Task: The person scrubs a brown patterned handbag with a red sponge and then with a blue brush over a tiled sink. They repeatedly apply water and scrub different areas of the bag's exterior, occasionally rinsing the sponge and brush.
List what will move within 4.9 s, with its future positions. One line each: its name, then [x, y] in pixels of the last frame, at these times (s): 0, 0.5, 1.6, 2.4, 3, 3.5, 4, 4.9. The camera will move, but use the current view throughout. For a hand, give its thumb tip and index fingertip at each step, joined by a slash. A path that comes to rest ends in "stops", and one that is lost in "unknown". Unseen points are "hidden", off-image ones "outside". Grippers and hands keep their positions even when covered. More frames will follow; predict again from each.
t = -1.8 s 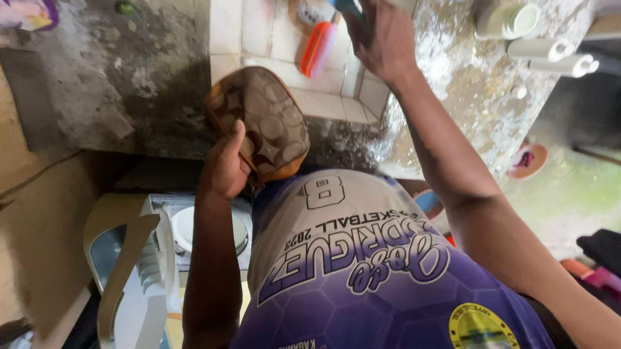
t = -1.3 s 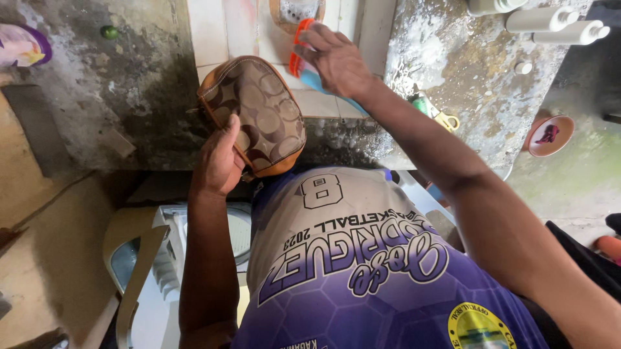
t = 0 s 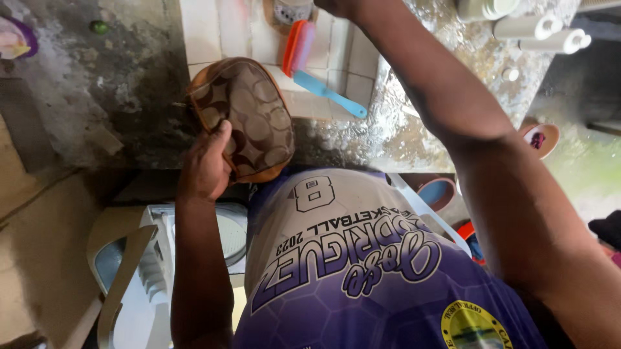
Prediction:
brown patterned handbag: [243, 118] [254, 125] [294, 106] [293, 100] [290, 102] [292, 100] [286, 95] [283, 98]
white and green scrub brush: [379, 71] [347, 12] [339, 130] [312, 140] [320, 136] [327, 131] [311, 132] [311, 135]
left hand: [219, 123]/[234, 109] [240, 126]/[255, 113] [290, 93]/[305, 96] [291, 93]/[310, 94] [286, 90]/[302, 92] [280, 88]/[298, 91] stops

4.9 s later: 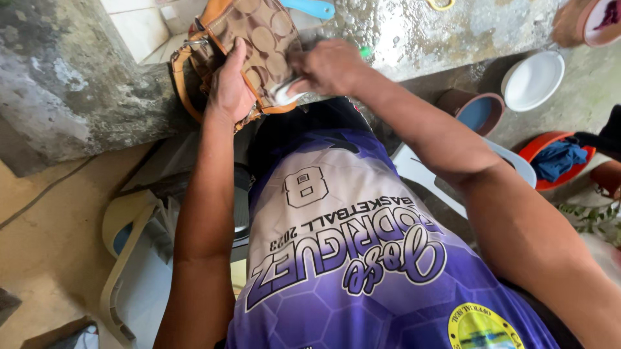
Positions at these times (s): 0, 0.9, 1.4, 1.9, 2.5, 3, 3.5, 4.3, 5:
white and green scrub brush: [294, 89] [300, 87] [276, 91] [310, 78] [306, 78] hidden hidden [275, 100] [278, 95]
left hand: [238, 40]/[265, 32] [238, 40]/[263, 32] [240, 37]/[272, 33] [244, 39]/[275, 33] [245, 36]/[276, 29] [243, 36]/[276, 31] [244, 35]/[282, 33] [230, 30]/[269, 26] [230, 28]/[266, 24]
right hand: [297, 92]/[310, 68] [296, 95]/[311, 69] [281, 95]/[298, 71] [290, 93]/[302, 63] [302, 87]/[319, 63] unknown

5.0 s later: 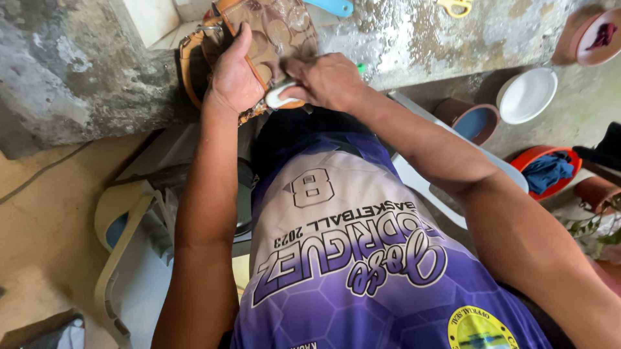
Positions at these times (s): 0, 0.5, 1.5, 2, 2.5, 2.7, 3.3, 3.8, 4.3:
brown patterned handbag: [264, 47] [267, 40] [265, 41] [269, 46] [271, 42] [269, 46] [260, 47] [241, 57] [238, 53]
white and green scrub brush: [286, 93] [292, 84] [317, 67] [335, 63] [375, 25] [368, 33] [326, 48] [346, 35] [330, 29]
left hand: [244, 21]/[280, 20] [245, 18]/[281, 14] [247, 20]/[280, 15] [244, 19]/[279, 15] [248, 22]/[281, 15] [248, 28]/[280, 21] [240, 39]/[261, 29] [238, 67]/[241, 50] [227, 56]/[236, 44]
right hand: [293, 93]/[299, 65] [291, 89]/[301, 63] [301, 81]/[312, 52] [327, 75]/[349, 57] [378, 31]/[389, 35] [376, 35]/[379, 45] [335, 52]/[343, 52] [343, 54]/[353, 42] [336, 52]/[350, 9]

